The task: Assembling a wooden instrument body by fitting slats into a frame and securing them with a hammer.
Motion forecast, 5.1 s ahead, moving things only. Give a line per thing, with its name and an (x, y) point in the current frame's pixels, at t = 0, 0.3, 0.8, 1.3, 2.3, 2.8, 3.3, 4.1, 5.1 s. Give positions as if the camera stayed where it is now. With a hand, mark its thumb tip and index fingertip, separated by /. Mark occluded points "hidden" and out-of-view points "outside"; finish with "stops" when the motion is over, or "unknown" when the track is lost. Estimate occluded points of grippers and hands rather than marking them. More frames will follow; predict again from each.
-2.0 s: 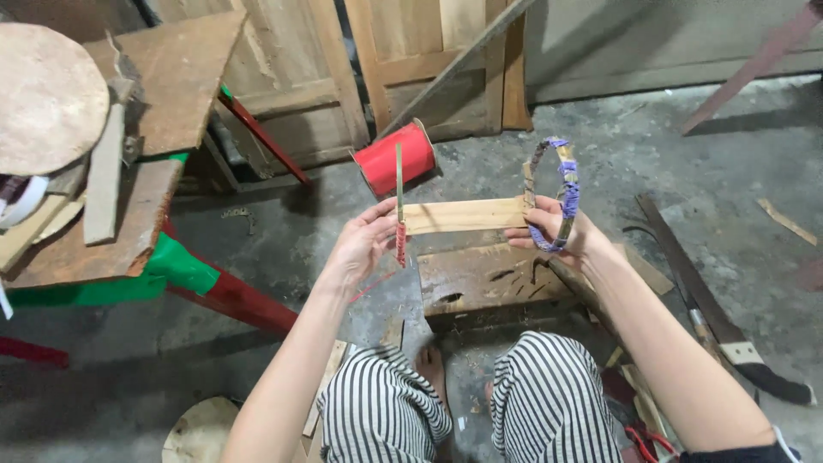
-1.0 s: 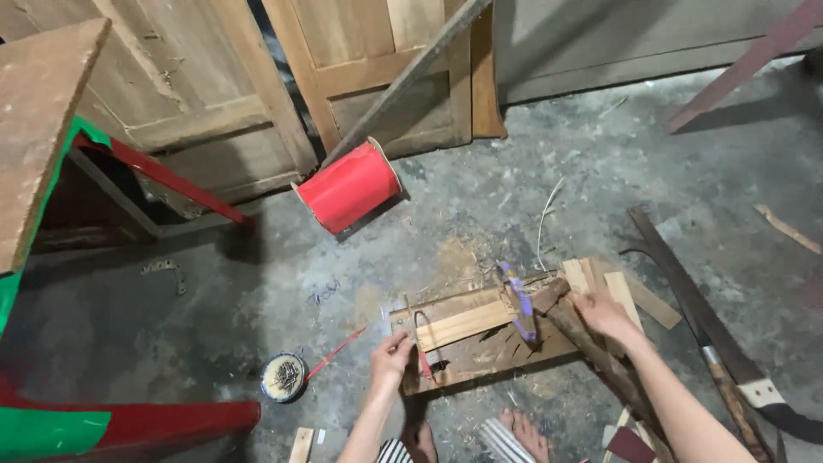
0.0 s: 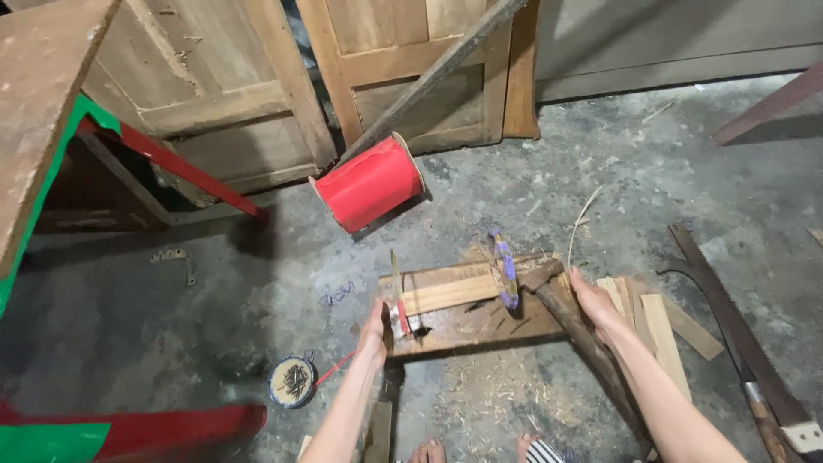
wooden slat frame with two hoops: (450, 295) (450, 295) (450, 295) (457, 290) (458, 278) stops
wooden-handled claw hammer: (589, 347) (589, 347) (589, 347) (578, 335) (499, 333) (487, 336) (482, 336) stops
left hand: (378, 291)/(381, 305) (377, 287)/(357, 290) (363, 329)/(362, 320) (409, 327)/(394, 295) (422, 306)/(409, 289) (416, 310)/(409, 288) (420, 308)/(410, 289) (414, 314)/(415, 294) (416, 306)/(415, 290)
right hand: (569, 269)/(572, 286) (590, 269)/(603, 275) (596, 301)/(598, 299) (561, 348)/(585, 303) (466, 330)/(470, 293) (446, 323)/(446, 296) stops

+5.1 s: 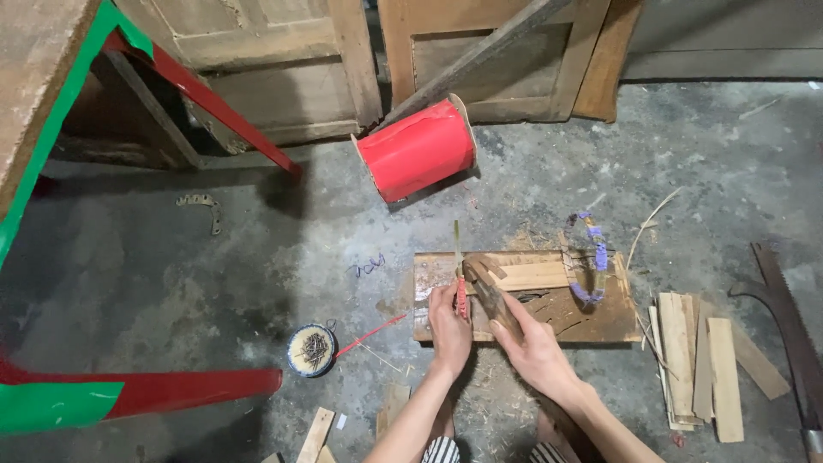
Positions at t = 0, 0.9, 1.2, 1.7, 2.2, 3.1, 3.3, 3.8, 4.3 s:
wooden-handled claw hammer: (519, 337) (535, 336) (535, 347) (521, 342) (521, 342) (526, 335) (526, 334) (526, 341) (520, 339)
right hand: (496, 330)/(500, 294) (506, 322)/(514, 283) (509, 331)/(510, 288) (495, 325)/(502, 287) (497, 324)/(502, 287) (499, 325)/(505, 288) (501, 326)/(507, 289) (499, 330)/(504, 291) (496, 331)/(498, 293)

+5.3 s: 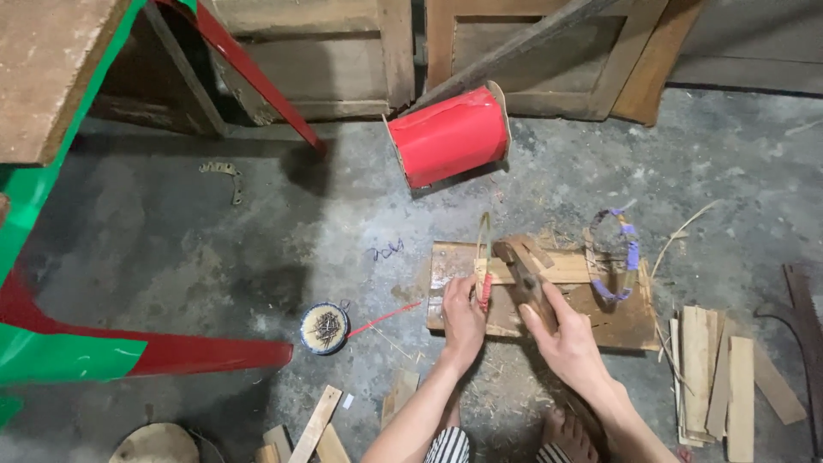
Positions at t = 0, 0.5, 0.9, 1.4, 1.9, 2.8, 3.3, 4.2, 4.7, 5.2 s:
wooden-handled claw hammer: (553, 329) (539, 337) (576, 342) (586, 343) (583, 341) (585, 343) (587, 342) (549, 342) stops
left hand: (478, 299)/(479, 279) (485, 296)/(477, 281) (497, 289)/(478, 269) (472, 279)/(470, 267) (483, 271)/(476, 266) (483, 256)/(475, 249) (479, 257)/(476, 252) (475, 268)/(478, 262) stops
right hand: (527, 317)/(539, 283) (516, 325)/(522, 291) (553, 330)/(570, 299) (561, 325)/(576, 296) (559, 324)/(574, 295) (560, 327)/(575, 298) (562, 327)/(577, 297) (525, 330)/(526, 301) (521, 329)/(523, 298) (518, 326)/(519, 295)

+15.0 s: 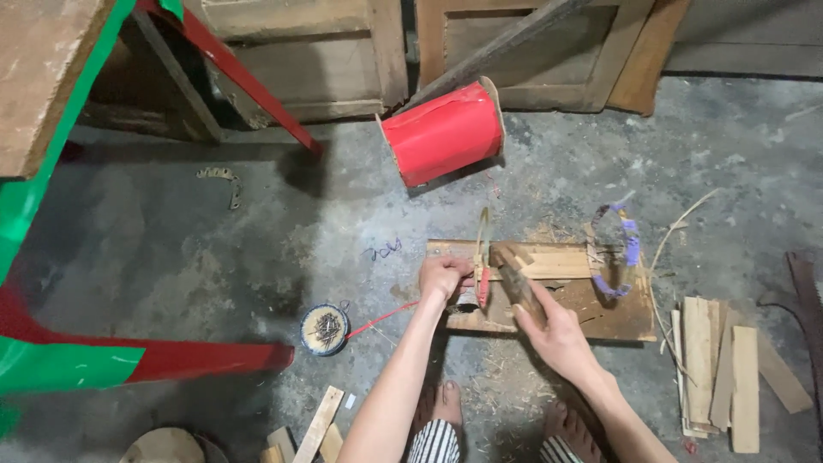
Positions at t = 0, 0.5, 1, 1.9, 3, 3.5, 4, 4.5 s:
wooden-handled claw hammer: (545, 328) (564, 331) (560, 332) (543, 331) (589, 353) (579, 379) (577, 374) (583, 366)
left hand: (467, 268)/(468, 269) (480, 298)/(478, 275) (476, 281)/(476, 280) (476, 289)/(476, 273) (477, 244)/(478, 243) (476, 243)/(477, 244) (469, 248)/(471, 249) (471, 268)/(472, 262)
right hand: (519, 316)/(522, 278) (525, 305)/(532, 277) (524, 305)/(528, 279) (515, 315)/(519, 280) (562, 343)/(573, 311) (555, 370)/(564, 335) (554, 366)/(563, 332) (557, 355)/(568, 322)

